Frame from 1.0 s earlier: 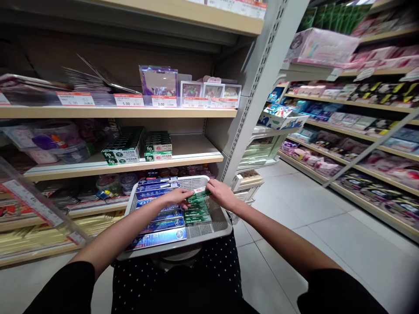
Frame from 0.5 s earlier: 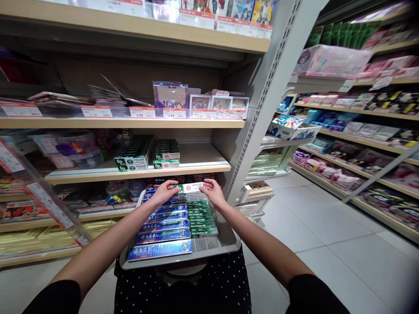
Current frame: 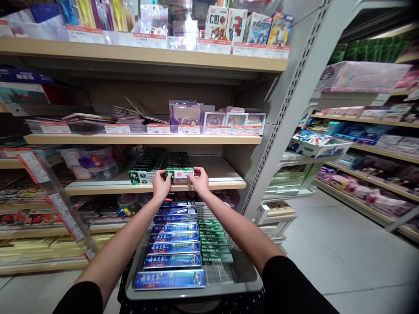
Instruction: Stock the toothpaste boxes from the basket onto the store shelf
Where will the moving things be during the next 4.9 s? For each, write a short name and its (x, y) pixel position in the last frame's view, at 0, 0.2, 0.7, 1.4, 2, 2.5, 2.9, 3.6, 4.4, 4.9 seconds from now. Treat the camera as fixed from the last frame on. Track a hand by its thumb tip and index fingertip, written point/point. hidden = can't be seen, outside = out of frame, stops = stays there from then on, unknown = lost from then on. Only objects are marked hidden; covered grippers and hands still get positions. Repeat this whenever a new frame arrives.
green and white toothpaste box: (209, 222) (209, 222) (209, 222) (209, 222) (206, 225) (188, 203) (176, 211) (177, 199) (178, 177) (179, 177)
green and white toothpaste box: (211, 229) (211, 229) (211, 229) (211, 229) (209, 233) (191, 211) (178, 220) stops
green and white toothpaste box: (212, 235) (212, 235) (212, 235) (212, 235) (219, 241) (197, 222) (177, 229) stops
green and white toothpaste box: (213, 242) (213, 242) (213, 242) (213, 242) (223, 249) (201, 231) (179, 237) stops
green and white toothpaste box: (215, 249) (215, 249) (215, 249) (215, 249) (225, 256) (201, 239) (180, 246) stops
green and white toothpaste box: (217, 258) (217, 258) (217, 258) (217, 258) (224, 262) (200, 247) (180, 255) stops
left hand: (171, 174)/(166, 172) (170, 175)/(166, 171) (169, 172)/(166, 170) (192, 203)/(196, 195) (212, 267)/(221, 244) (189, 247)/(201, 228) (165, 220)/(166, 209) (167, 200)/(164, 197) (168, 173)/(166, 169) (169, 171)/(167, 168)
right hand: (188, 174)/(193, 169) (188, 174)/(192, 169) (187, 173)/(191, 166) (204, 191)/(202, 190) (207, 225)/(209, 224) (192, 203)/(193, 201) (185, 215)/(181, 203) (189, 200)/(190, 194) (190, 173)/(192, 172) (189, 170)/(192, 170)

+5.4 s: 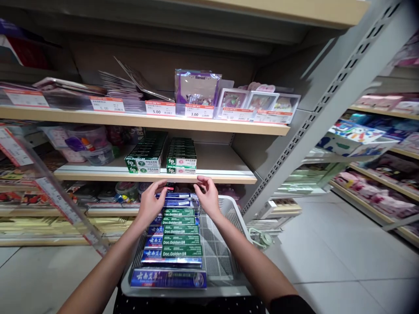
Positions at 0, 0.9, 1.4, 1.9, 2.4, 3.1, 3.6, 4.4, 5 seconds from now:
green and white toothpaste box: (179, 212) (178, 213) (177, 213) (176, 218) (175, 216) (176, 217) (183, 169) (183, 163) (183, 163)
left hand: (166, 188)/(168, 181) (165, 225)/(164, 215) (163, 223)/(161, 216) (160, 219)/(158, 217) (160, 220)/(158, 214) (163, 220)/(160, 213) (170, 170)/(167, 165) (171, 160)/(169, 157) (174, 162)/(169, 152)
right hand: (197, 185)/(199, 179) (193, 223)/(193, 215) (192, 222)/(194, 215) (192, 218)/(194, 215) (190, 217)/(193, 212) (190, 219)/(192, 211) (196, 171)/(200, 163) (194, 161)/(195, 157) (193, 162)/(196, 154)

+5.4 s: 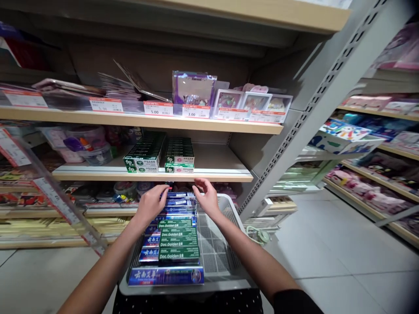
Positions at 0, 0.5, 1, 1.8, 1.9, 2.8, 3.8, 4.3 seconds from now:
green and white toothpaste box: (175, 224) (176, 221) (176, 222) (178, 216) (179, 216) (179, 166) stops
left hand: (168, 192)/(171, 187) (159, 227)/(166, 220) (162, 223)/(166, 212) (166, 217)/(164, 215) (166, 217)/(164, 215) (170, 165)/(166, 160) (168, 161)/(168, 155) (173, 174)/(170, 160)
right hand: (195, 187)/(195, 180) (194, 221)/(193, 215) (191, 221)/(192, 214) (193, 215)/(194, 211) (193, 216)/(194, 211) (190, 165)/(195, 160) (190, 161)/(194, 157) (196, 173)/(201, 165)

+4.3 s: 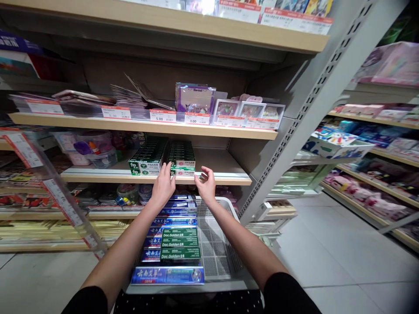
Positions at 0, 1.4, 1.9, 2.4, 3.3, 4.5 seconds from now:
green and white toothpaste box: (179, 234) (182, 219) (181, 218) (181, 218) (181, 187) (183, 164)
left hand: (175, 176)/(172, 162) (170, 220)/(169, 215) (170, 221)/(168, 215) (170, 221)/(168, 215) (170, 188)/(166, 181) (172, 162)/(172, 159)
right hand: (197, 175)/(202, 168) (195, 224)/(195, 216) (195, 219)/(197, 215) (195, 218)/(197, 215) (194, 189)/(198, 185) (193, 163)/(195, 161)

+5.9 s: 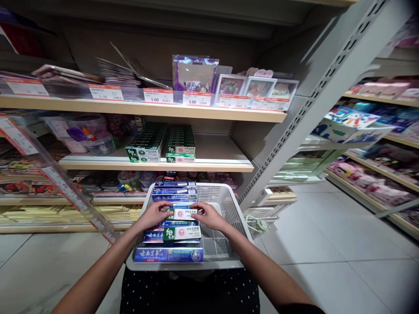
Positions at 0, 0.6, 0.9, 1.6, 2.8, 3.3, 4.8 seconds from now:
green and white toothpaste box: (183, 214) (182, 209) (182, 208) (183, 207) (180, 156) stops
green and white toothpaste box: (182, 233) (182, 233) (182, 233) (182, 233) (182, 233) (182, 233) (182, 222)
left hand: (174, 212)/(175, 206) (172, 211)/(170, 202) (171, 210)/(169, 204) (172, 209)/(169, 204) (169, 153)/(166, 147) (169, 151)/(168, 146) (167, 232)/(174, 218)
right hand: (192, 215)/(190, 207) (196, 207)/(196, 200) (197, 206)/(198, 202) (196, 205)/(198, 202) (192, 153)/(195, 148) (192, 150)/(194, 147) (196, 233)/(190, 219)

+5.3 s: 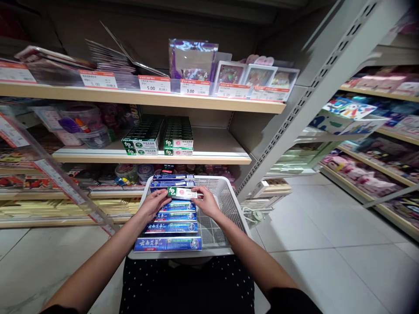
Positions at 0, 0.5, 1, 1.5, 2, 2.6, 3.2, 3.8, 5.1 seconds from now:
green and white toothpaste box: (182, 193) (181, 194) (181, 186) (179, 146) stops
blue toothpaste box: (176, 189) (176, 189) (176, 189) (176, 189) (176, 189) (176, 189) (175, 195) (175, 198) (227, 151)
left hand: (168, 191)/(167, 191) (169, 195)/(165, 193) (170, 185)/(164, 182) (168, 146)/(165, 142) (169, 144)/(166, 139) (162, 169)/(163, 161) (159, 193)/(155, 186) (160, 195)/(157, 191) (207, 151)/(205, 146)
right hand: (194, 198)/(192, 191) (191, 197)/(196, 191) (193, 187)/(197, 182) (191, 147)/(194, 142) (191, 144)/(193, 140) (199, 160)/(199, 153) (193, 191)/(193, 186) (192, 192)/(192, 190) (236, 152)/(243, 145)

